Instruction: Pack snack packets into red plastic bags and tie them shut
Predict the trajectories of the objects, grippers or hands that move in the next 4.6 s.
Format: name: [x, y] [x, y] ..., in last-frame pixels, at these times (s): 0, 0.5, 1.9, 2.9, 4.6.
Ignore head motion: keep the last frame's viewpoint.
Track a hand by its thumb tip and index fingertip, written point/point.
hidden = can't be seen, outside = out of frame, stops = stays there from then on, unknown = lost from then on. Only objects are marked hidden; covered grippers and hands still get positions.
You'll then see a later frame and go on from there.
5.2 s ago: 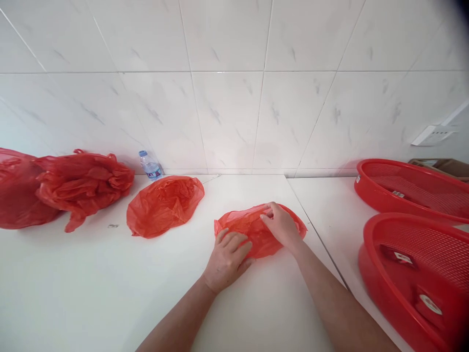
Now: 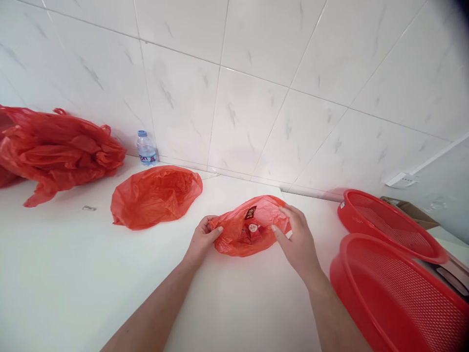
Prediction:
red plastic bag: [249, 227] [249, 229] [277, 213] [259, 243] [237, 249]
left hand: [222, 227]/[221, 221] [222, 227]/[221, 220] [228, 151]/[221, 138] [242, 233]/[247, 226] [230, 210]/[230, 205]
right hand: [276, 224]/[279, 207] [280, 223]/[279, 223] [349, 200]/[339, 190] [287, 225]/[279, 222] [248, 214]/[240, 213]

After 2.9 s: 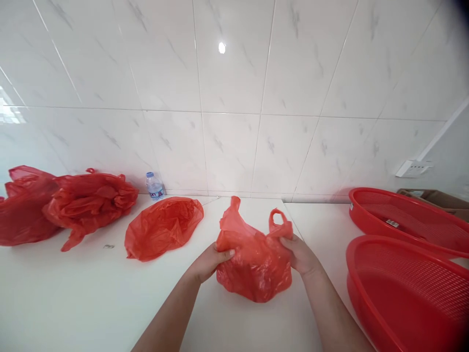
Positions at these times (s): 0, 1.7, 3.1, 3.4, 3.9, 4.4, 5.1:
red plastic bag: [254, 260] [237, 270] [240, 276] [239, 275] [242, 272] [246, 246] [244, 242]
left hand: [234, 251]/[242, 244] [227, 230]/[228, 225] [236, 238]/[235, 229] [233, 236]/[230, 230] [234, 242]/[232, 242] [224, 233]/[222, 235] [229, 234]/[222, 219]
right hand: [279, 237]/[273, 236] [245, 231]/[238, 231] [243, 238]/[238, 229] [239, 244]/[237, 233] [250, 236]/[244, 230] [271, 230]/[270, 225] [265, 226]/[265, 223]

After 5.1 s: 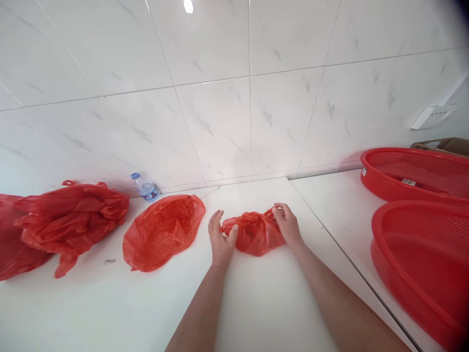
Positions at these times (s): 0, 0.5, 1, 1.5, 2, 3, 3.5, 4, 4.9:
red plastic bag: [254, 233] [239, 239] [72, 298] [68, 311] stops
red plastic bag: hidden hidden hidden hidden hidden [246, 224] [261, 253] [257, 230] [249, 222]
stack of open red plastic bags: [163, 231] [163, 231] [163, 231] [165, 227] [227, 221] [193, 234] [150, 233] stops
left hand: [237, 227]/[226, 213] [230, 230]/[229, 225] [77, 288]/[31, 308] [184, 232]/[172, 226] [224, 238]/[224, 244] [220, 236]/[205, 219] [245, 259]/[233, 227] [223, 244]/[227, 240] [218, 239]/[218, 241]
right hand: [275, 211]/[273, 207] [260, 218]/[258, 214] [257, 222]/[254, 221] [258, 222]/[255, 222] [241, 236]/[233, 229] [273, 206]/[267, 216] [275, 208]/[262, 216] [296, 199]/[282, 204] [260, 219]/[258, 219]

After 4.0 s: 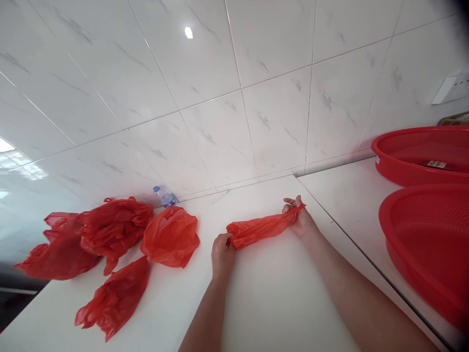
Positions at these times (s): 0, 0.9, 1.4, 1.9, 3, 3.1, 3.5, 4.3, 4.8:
red plastic bag: [262, 228] [254, 221] [244, 228] [244, 231] [254, 255] [254, 252] [257, 246] [262, 257] [258, 258]
left hand: [232, 243]/[236, 239] [226, 238]/[227, 240] [207, 236]/[209, 235] [205, 235]/[212, 235] [229, 248]/[232, 241] [226, 243]/[230, 238] [243, 244]/[250, 239] [244, 262]/[255, 257] [228, 252]/[218, 232]
right hand: [297, 195]/[285, 202] [264, 217]/[264, 218] [271, 221]/[269, 217] [277, 212]/[277, 219] [271, 233]/[268, 220] [277, 230]/[274, 228] [271, 228]/[278, 237] [280, 230]/[283, 214] [254, 286]/[245, 261]

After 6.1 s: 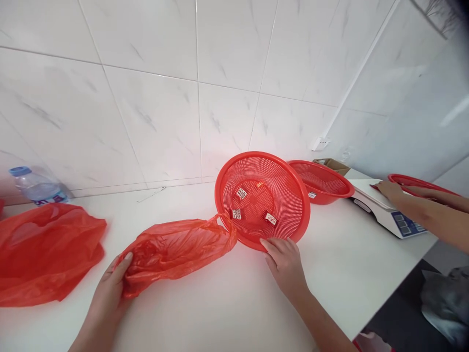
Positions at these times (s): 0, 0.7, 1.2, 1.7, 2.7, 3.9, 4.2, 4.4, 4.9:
red plastic bag: [176, 252] [170, 248] [171, 249] [175, 250] [175, 251] [184, 253] [168, 257] [172, 259] [179, 255]
red plastic colander basket: [262, 200] [273, 209] [279, 216] [283, 223] stops
small red and white snack packets: [249, 208] [249, 208] [249, 208] [275, 241] hidden [266, 216] [188, 262] [173, 253] [172, 254]
left hand: [139, 253]/[140, 249] [134, 255]/[135, 249] [135, 254]/[136, 248] [135, 255]/[138, 249] [136, 255]/[140, 249] [136, 258]/[141, 248] [132, 260]/[138, 251] stops
right hand: [269, 252]/[261, 240] [283, 264]/[274, 251] [294, 248]/[286, 239] [279, 251]/[276, 244] unknown

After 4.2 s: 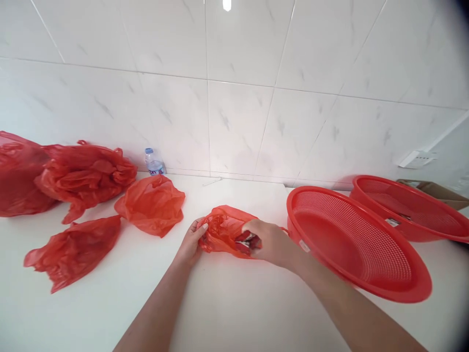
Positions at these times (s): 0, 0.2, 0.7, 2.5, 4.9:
red plastic bag: [229, 233] [232, 236] [238, 234] [239, 225] [237, 223]
small red and white snack packets: [248, 242] [233, 231] [232, 231] hidden hidden
left hand: [207, 225]/[209, 220] [206, 224]/[209, 220] [206, 224]/[208, 220] [212, 222]/[202, 203] [221, 196]/[223, 196]
right hand: [252, 246]/[246, 240] [236, 236]/[232, 220] [275, 265]/[270, 251] unknown

